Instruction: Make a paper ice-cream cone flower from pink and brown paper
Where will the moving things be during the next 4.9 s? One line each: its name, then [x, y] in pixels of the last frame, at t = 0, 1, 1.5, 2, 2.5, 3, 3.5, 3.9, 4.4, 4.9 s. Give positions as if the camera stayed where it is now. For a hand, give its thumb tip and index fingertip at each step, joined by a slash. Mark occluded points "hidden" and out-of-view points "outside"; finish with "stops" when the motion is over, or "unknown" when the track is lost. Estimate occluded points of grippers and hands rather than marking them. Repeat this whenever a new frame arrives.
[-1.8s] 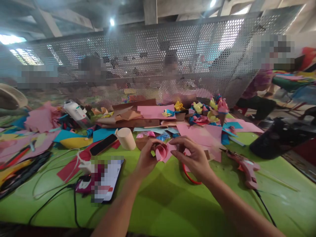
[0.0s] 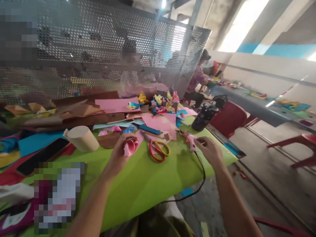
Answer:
pink hot glue gun: [191, 140] [175, 146] [162, 154] [162, 154] [162, 155] [162, 155] [162, 155] [163, 154] [164, 153] [195, 129]
left hand: [136, 145]/[137, 139] [138, 149]/[137, 143] stops
right hand: [193, 139]/[194, 142] [167, 154]/[164, 152] [156, 159]/[164, 161] [156, 160]/[164, 161] [157, 161]/[164, 161] [157, 161]/[162, 161] [157, 160]/[163, 161] [157, 160]/[165, 162] [160, 160]/[165, 162] [191, 131]/[192, 136]

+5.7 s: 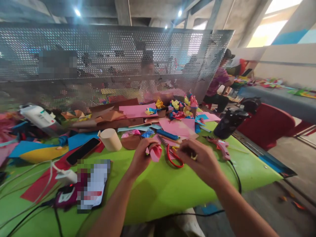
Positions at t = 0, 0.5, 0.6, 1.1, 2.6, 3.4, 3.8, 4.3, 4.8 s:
pink and brown paper ice-cream cone: [155, 152] [157, 156] [158, 156] [158, 157] stops
right hand: [178, 151]/[180, 153] [166, 156]/[166, 156] [166, 156]/[166, 156] [165, 154]/[166, 157] [166, 152]/[166, 156] [166, 148]/[167, 154] stops

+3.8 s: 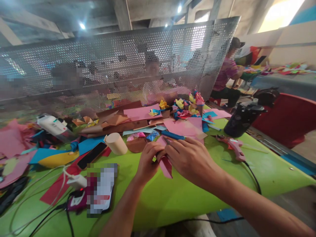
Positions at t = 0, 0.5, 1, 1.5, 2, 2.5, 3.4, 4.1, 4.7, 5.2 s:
pink and brown paper ice-cream cone: [165, 164] [164, 164] [164, 163] [164, 162] [160, 154] [160, 149] [158, 144] [164, 146] [167, 148] [168, 149]
left hand: [163, 152]/[166, 151] [163, 153]/[166, 151] [163, 153]/[166, 150] [163, 154]/[167, 152] [167, 160]/[162, 151] [165, 160]/[164, 149] [160, 155]/[163, 147] [164, 155]/[166, 151] [166, 157]/[167, 155] [166, 157]/[167, 156]
right hand: [169, 151]/[170, 156] [169, 151]/[170, 157] [167, 151]/[171, 157] [167, 151]/[169, 156] [180, 147]/[179, 151] [187, 150]/[190, 152] [176, 142]/[178, 146] [176, 150]/[170, 148] [174, 154]/[172, 155] [174, 154]/[173, 156]

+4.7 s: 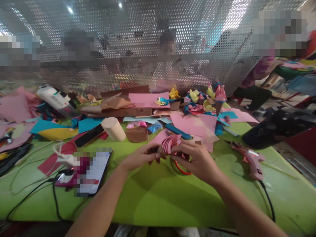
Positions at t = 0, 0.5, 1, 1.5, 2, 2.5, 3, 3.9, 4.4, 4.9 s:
pink and brown paper ice-cream cone: [167, 146] [168, 147] [168, 148] [166, 145] [162, 143] [164, 146] [162, 143] [163, 141] [164, 142] [166, 143]
left hand: [163, 156]/[166, 152] [164, 157]/[165, 154] [165, 156]/[167, 153] [164, 154]/[166, 151] [162, 156]/[164, 140] [164, 157]/[165, 143] [163, 155]/[163, 140] [164, 154]/[164, 148] [165, 154]/[164, 147] [166, 155]/[166, 150]
right hand: [174, 154]/[171, 156] [174, 155]/[172, 157] [174, 155]/[172, 157] [174, 154]/[171, 152] [174, 150]/[174, 151] [172, 149]/[172, 152] [174, 147]/[172, 149] [175, 148]/[170, 148] [173, 149]/[170, 148] [172, 149]/[172, 153]

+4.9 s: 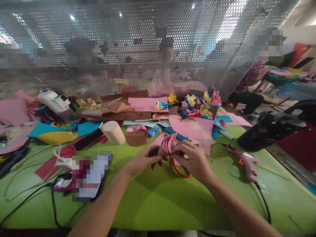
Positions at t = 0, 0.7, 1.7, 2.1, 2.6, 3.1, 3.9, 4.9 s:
pink and brown paper ice-cream cone: [166, 145] [162, 144] [149, 142] [148, 146] stops
left hand: [165, 158]/[165, 153] [163, 156]/[162, 146] [154, 145]/[152, 141] [152, 144]/[149, 136] [184, 157]/[181, 139] [183, 136]/[179, 120] [162, 133]/[164, 124] [165, 137]/[167, 138]
right hand: [171, 152]/[172, 156] [175, 150]/[174, 146] [199, 134]/[199, 142] [184, 141]/[183, 145] [172, 154]/[169, 151] [190, 139]/[169, 145] [193, 134]/[169, 137] [188, 136]/[168, 136]

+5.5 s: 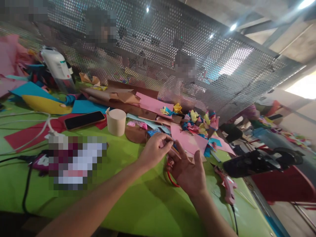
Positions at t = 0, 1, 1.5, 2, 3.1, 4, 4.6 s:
left hand: [172, 142]/[173, 144] [177, 158]/[177, 159] [175, 144]/[175, 146] [170, 140]/[169, 147] [173, 145]/[173, 146] [164, 136]/[157, 141] [151, 148]/[149, 143]
right hand: [196, 148]/[176, 142] [198, 149]/[185, 143] [195, 149]/[173, 147] [199, 147]/[183, 144] [194, 149]/[175, 148] [195, 146]/[195, 159] [184, 156]/[193, 164]

